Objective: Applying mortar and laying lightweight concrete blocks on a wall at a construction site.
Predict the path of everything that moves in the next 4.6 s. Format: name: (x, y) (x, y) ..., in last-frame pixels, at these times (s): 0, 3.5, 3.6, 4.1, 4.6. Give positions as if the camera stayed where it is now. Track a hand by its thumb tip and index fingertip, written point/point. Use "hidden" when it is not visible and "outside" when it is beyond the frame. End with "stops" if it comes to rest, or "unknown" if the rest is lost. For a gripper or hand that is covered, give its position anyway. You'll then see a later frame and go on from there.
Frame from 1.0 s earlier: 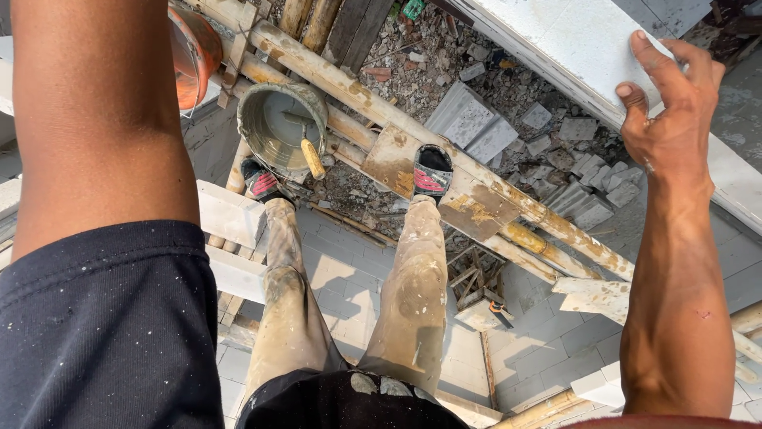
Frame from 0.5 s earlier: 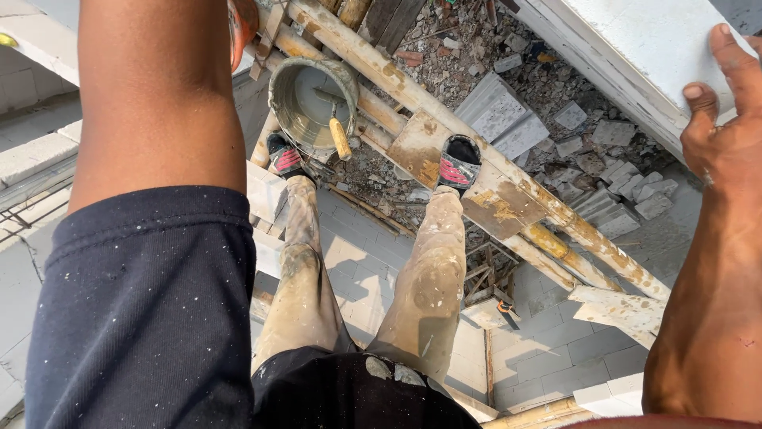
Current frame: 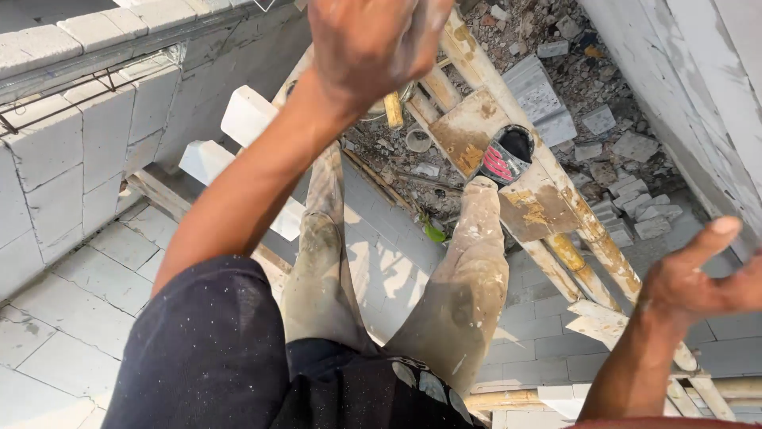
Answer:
left hand: (392, 30)/(383, 34) outside outside outside outside
right hand: (655, 220)/(678, 207) (758, 235)/outside (748, 249)/(757, 247) outside outside

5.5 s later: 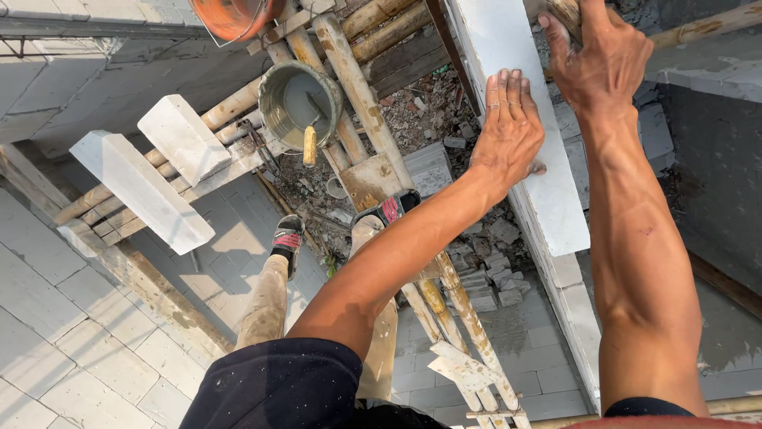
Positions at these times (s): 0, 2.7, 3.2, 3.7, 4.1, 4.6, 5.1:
wooden-handled hatchet hammer: (566, 14) (506, 263) (467, 283) (516, 259) (437, 287) (364, 196) (372, 159)
right hand: (552, 19)/(574, 9) (487, 254)/(494, 258) (450, 297)/(457, 301) (485, 274)/(499, 277) (422, 319)/(435, 314) (343, 204)/(347, 208) (351, 163)/(343, 157)

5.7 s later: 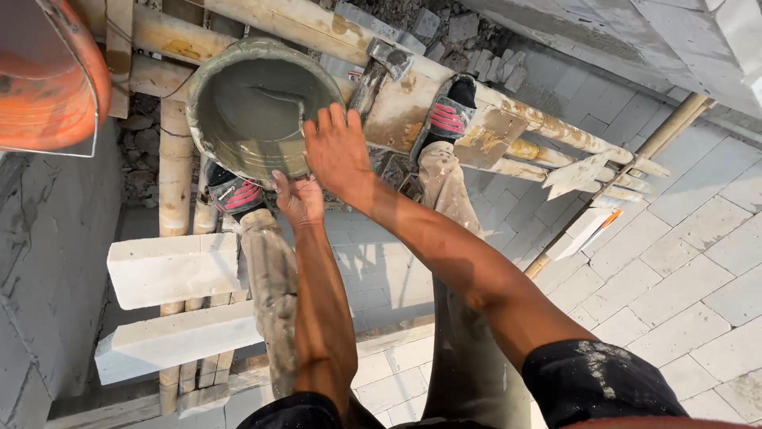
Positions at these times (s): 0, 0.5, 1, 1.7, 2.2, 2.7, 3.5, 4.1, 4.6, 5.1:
gray-green mortar bucket: (265, 113) (264, 109) (409, 205) outside outside outside outside outside (665, 249) (732, 207)
yellow-handled trowel: (300, 117) (302, 105) (386, 180) outside outside outside outside outside outside (756, 39)
left hand: (280, 174)/(279, 156) (294, 159)/(303, 141) (342, 258)/(322, 220) outside outside outside outside (724, 268)/(702, 256) (627, 263)/(601, 257) (675, 225)/(657, 213)
right hand: (305, 154)/(316, 132) (309, 154)/(324, 132) (441, 239)/(453, 218) outside outside outside outside outside (758, 41)/outside outside

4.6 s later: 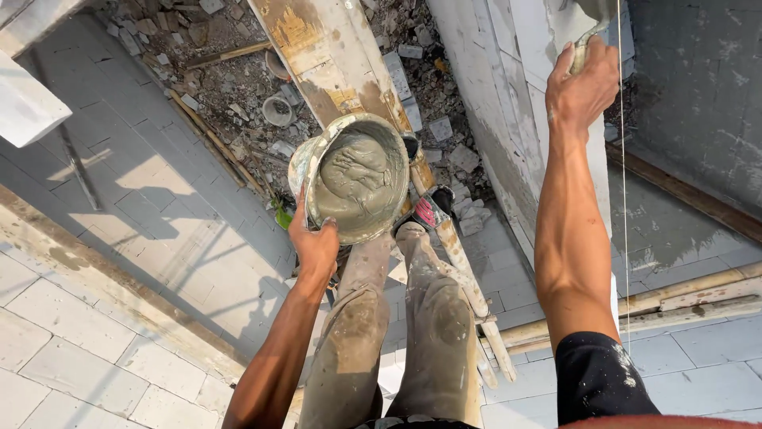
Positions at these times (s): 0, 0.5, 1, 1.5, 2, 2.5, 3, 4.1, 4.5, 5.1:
gray-green mortar bucket: (352, 178) (435, 172) (507, 176) (503, 182) (473, 194) (521, 218) (552, 229) (544, 255) (493, 164) (257, 21)
yellow-handled trowel: (587, 36) (589, 122) (555, 194) (551, 184) (592, 196) (560, 228) (551, 250) (531, 284) (483, 236) outside
left hand: (331, 220)/(309, 182) (404, 210)/(391, 166) (490, 223)/(510, 171) (477, 211)/(472, 173) (446, 219)/(442, 180) (495, 245)/(515, 202) (527, 254)/(527, 218) (509, 280)/(519, 235) (441, 192)/(445, 165) (159, 99)/(143, 66)
right hand: (571, 51)/(589, 42) (576, 137)/(593, 129) (553, 213)/(571, 206) (572, 207)/(557, 214) (597, 204)/(604, 205) (572, 251)/(585, 251) (577, 279)/(563, 286) (559, 325)/(558, 320) (520, 254)/(502, 269) outside

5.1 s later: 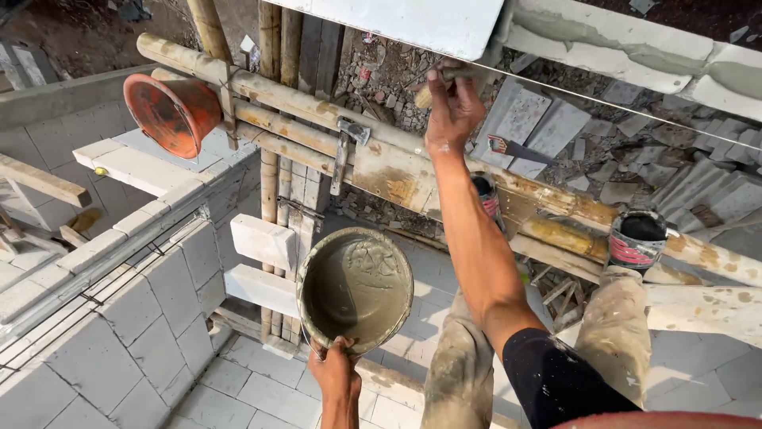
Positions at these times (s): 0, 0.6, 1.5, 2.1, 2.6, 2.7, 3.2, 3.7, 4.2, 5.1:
gray-green mortar bucket: (355, 290) (396, 286) (395, 318) (393, 218) (387, 202) (386, 201) (392, 191) (396, 200) (396, 200) hidden
yellow-handled trowel: (458, 74) (441, 116) (425, 137) (471, 226) (406, 219) (406, 219) (406, 219) (406, 219) hidden hidden
left hand: (344, 344)/(331, 330) (372, 331)/(360, 312) (375, 358)/(366, 345) (394, 256)/(385, 244) (382, 229)/(374, 219) (374, 228)/(366, 222) (375, 221)/(374, 227) (418, 339)/(414, 330) outside/(572, 364) outside
right hand: (429, 80)/(436, 75) (443, 104)/(449, 98) (433, 126)/(440, 122) (446, 245)/(456, 236) (542, 309)/(560, 280) (650, 325)/(676, 303) (685, 397)/(672, 402) outside outside outside

